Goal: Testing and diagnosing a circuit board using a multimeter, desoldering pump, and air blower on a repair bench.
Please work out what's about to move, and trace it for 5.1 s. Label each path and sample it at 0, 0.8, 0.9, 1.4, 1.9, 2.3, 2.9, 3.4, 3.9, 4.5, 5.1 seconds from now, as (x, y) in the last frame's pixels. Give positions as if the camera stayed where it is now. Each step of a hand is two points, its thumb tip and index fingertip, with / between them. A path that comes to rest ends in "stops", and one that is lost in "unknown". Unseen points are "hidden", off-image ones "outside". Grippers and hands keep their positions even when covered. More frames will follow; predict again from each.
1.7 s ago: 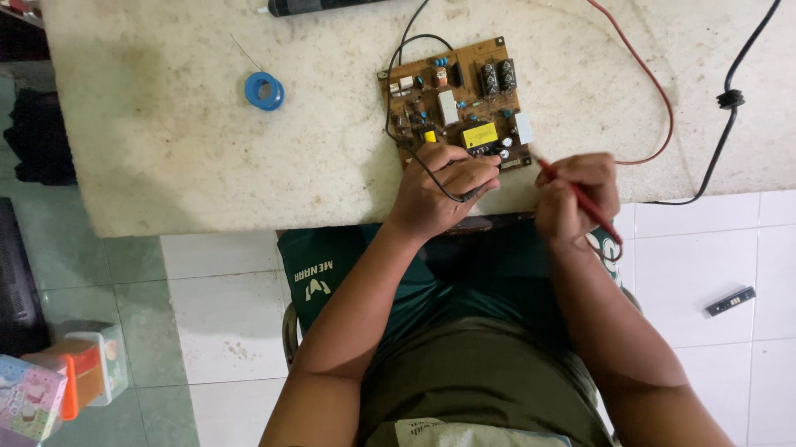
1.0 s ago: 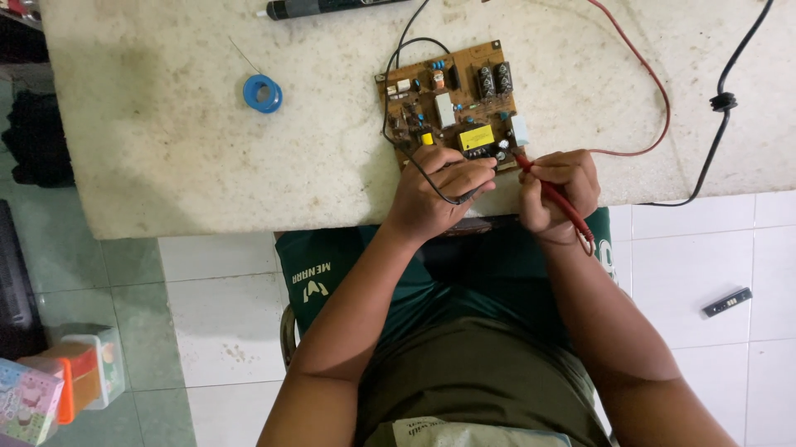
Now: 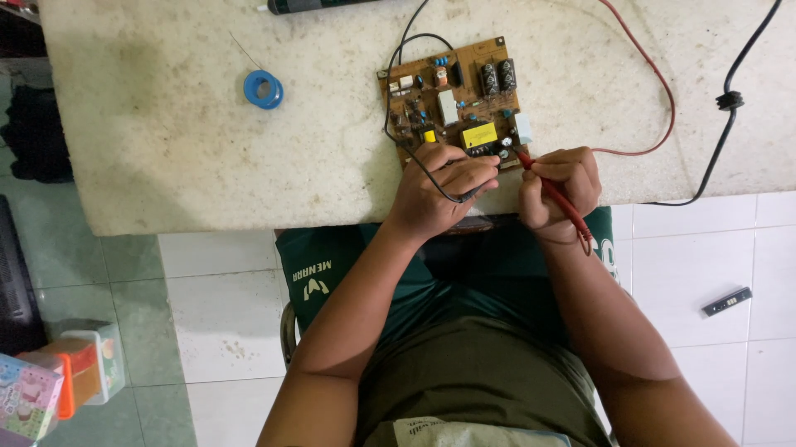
black multimeter probe: (474, 191) (392, 160) (400, 164) (409, 167) (415, 169) stops
left hand: (498, 180)/(502, 167) (416, 154)/(418, 155) (423, 155)/(426, 159) (433, 160)/(432, 164) (435, 163)/(436, 166) (435, 164)/(435, 167) (436, 166)/(437, 167) stops
right hand: (529, 170)/(535, 168) (532, 172)/(537, 169) (533, 172)/(537, 171) (533, 170)/(536, 170) (533, 171)/(538, 171) (532, 185)/(539, 186) (533, 184)/(538, 182) (533, 183)/(538, 180) (534, 182)/(538, 180) (534, 174)/(538, 173) (535, 173)/(538, 173)

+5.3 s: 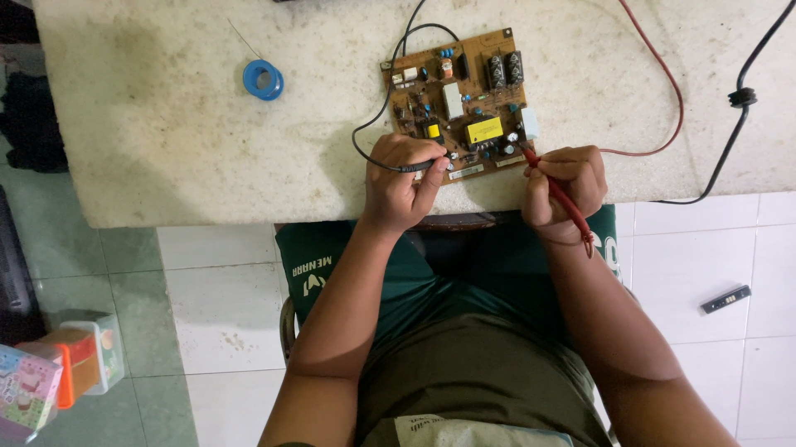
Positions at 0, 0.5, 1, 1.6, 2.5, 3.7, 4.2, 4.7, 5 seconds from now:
red multimeter probe: (560, 194) (564, 195) (513, 207) (505, 211) (506, 211) (505, 207) (505, 207) (506, 216) (502, 213)
right hand: (541, 170)/(543, 169) (543, 174)/(540, 168) (486, 186)/(487, 194) (476, 189)/(478, 196) (474, 188)/(479, 195) (479, 182)/(480, 188) (475, 183)/(478, 187) (476, 197)/(483, 199) (476, 192)/(480, 196)

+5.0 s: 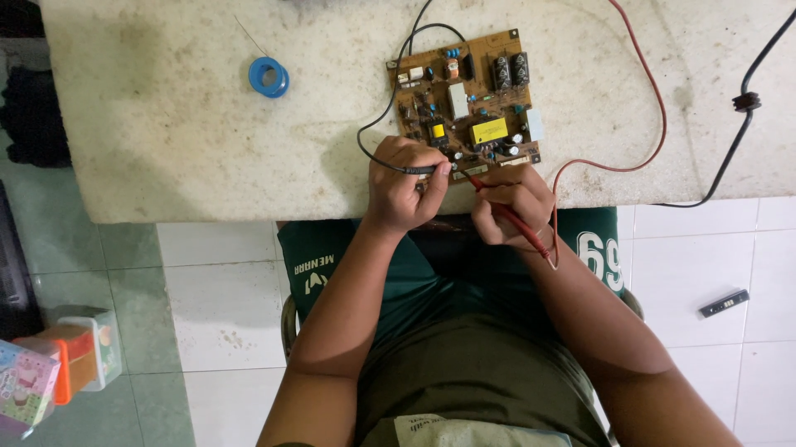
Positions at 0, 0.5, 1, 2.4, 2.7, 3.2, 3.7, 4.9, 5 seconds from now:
red multimeter probe: (506, 212) (506, 213) (507, 213) (506, 212) (506, 213) (506, 213) (506, 213) (661, 123) (669, 104)
black multimeter probe: (424, 170) (423, 169) (425, 169) (410, 163) (410, 163) (411, 164) (411, 163) (302, 104) (306, 97)
left hand: (447, 163)/(446, 164) (446, 163)/(445, 164) (447, 162)/(447, 160) (435, 156)/(437, 155) (435, 156)/(437, 155) (437, 155)/(439, 154) (436, 154)/(438, 153) (319, 96)/(319, 82) (328, 92)/(329, 85)
right hand: (481, 191)/(484, 196) (482, 189)/(483, 196) (480, 192)/(483, 196) (481, 191)/(483, 197) (478, 192)/(482, 197) (478, 190)/(481, 196) (480, 192)/(482, 196) (628, 103)/(634, 104) (633, 87)/(637, 89)

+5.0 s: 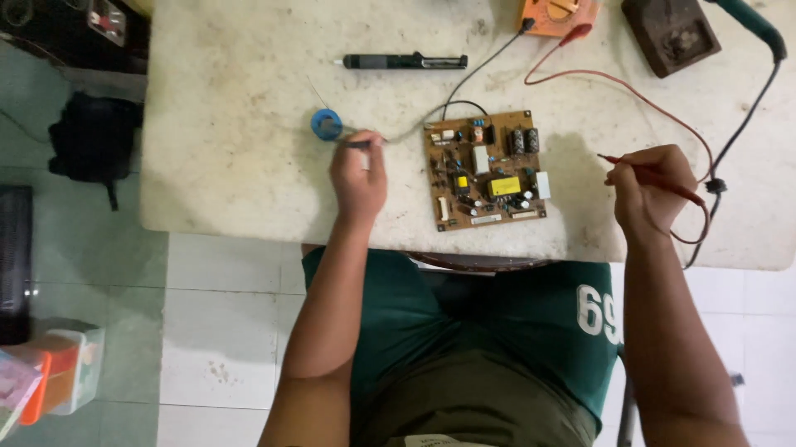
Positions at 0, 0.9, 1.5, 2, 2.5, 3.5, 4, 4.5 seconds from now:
red multimeter probe: (654, 180) (601, 195) stops
teal rubber air blower: hidden hidden outside outside outside (509, 89) (554, 96) (556, 153)
left hand: (378, 142)/(378, 137) (335, 140)/(283, 111) (337, 140)/(316, 115) (316, 139)/(314, 121) (320, 136)/(317, 117) stops
right hand: (625, 165)/(628, 166) (587, 198)/(590, 204) (519, 200)/(520, 215) (444, 29)/outside outside (564, 51)/(506, 69) (620, 60)/(565, 79) (633, 121)/(562, 143)

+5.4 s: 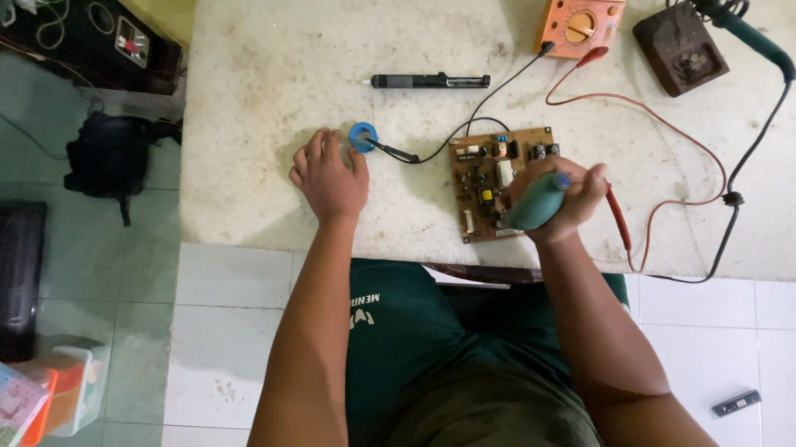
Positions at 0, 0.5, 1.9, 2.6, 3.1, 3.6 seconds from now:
teal rubber air blower: (537, 202) (480, 154) (575, 151) (598, 164) (516, 130) (480, 167)
right hand: (606, 166)/(535, 191) (531, 105)/(477, 141) (642, 121)/(588, 134) (679, 147)/(621, 155) (583, 87)/(530, 112) (518, 107)/(472, 161)

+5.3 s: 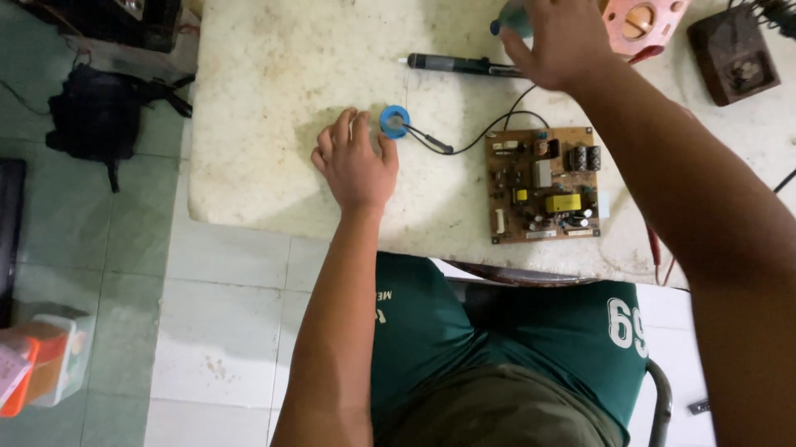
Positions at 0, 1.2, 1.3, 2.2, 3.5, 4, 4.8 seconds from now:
red multimeter probe: (653, 240) (653, 240) (653, 240) (653, 240) (679, 208) (624, 243) (632, 243)
black multimeter probe: (429, 139) (429, 139) (429, 139) (429, 139) (450, 166) (495, 193) (498, 189)
circuit board: (544, 184) (544, 143) (541, 151) (541, 158) (554, 187) stops
teal rubber air blower: (516, 19) (553, 35) stops
left hand: (380, 136)/(369, 118) (380, 136)/(369, 118) (381, 136)/(369, 119) (481, 189)/(472, 178) (461, 169)/(464, 163) (506, 196)/(500, 193) (511, 195)/(507, 192)
right hand: (505, 31)/(515, 6) (557, 189)/(563, 181) (547, 212)/(555, 191) (583, 276)/(603, 252) (648, 220)/(654, 218) (572, 250)/(578, 257) (574, 253)/(574, 258)

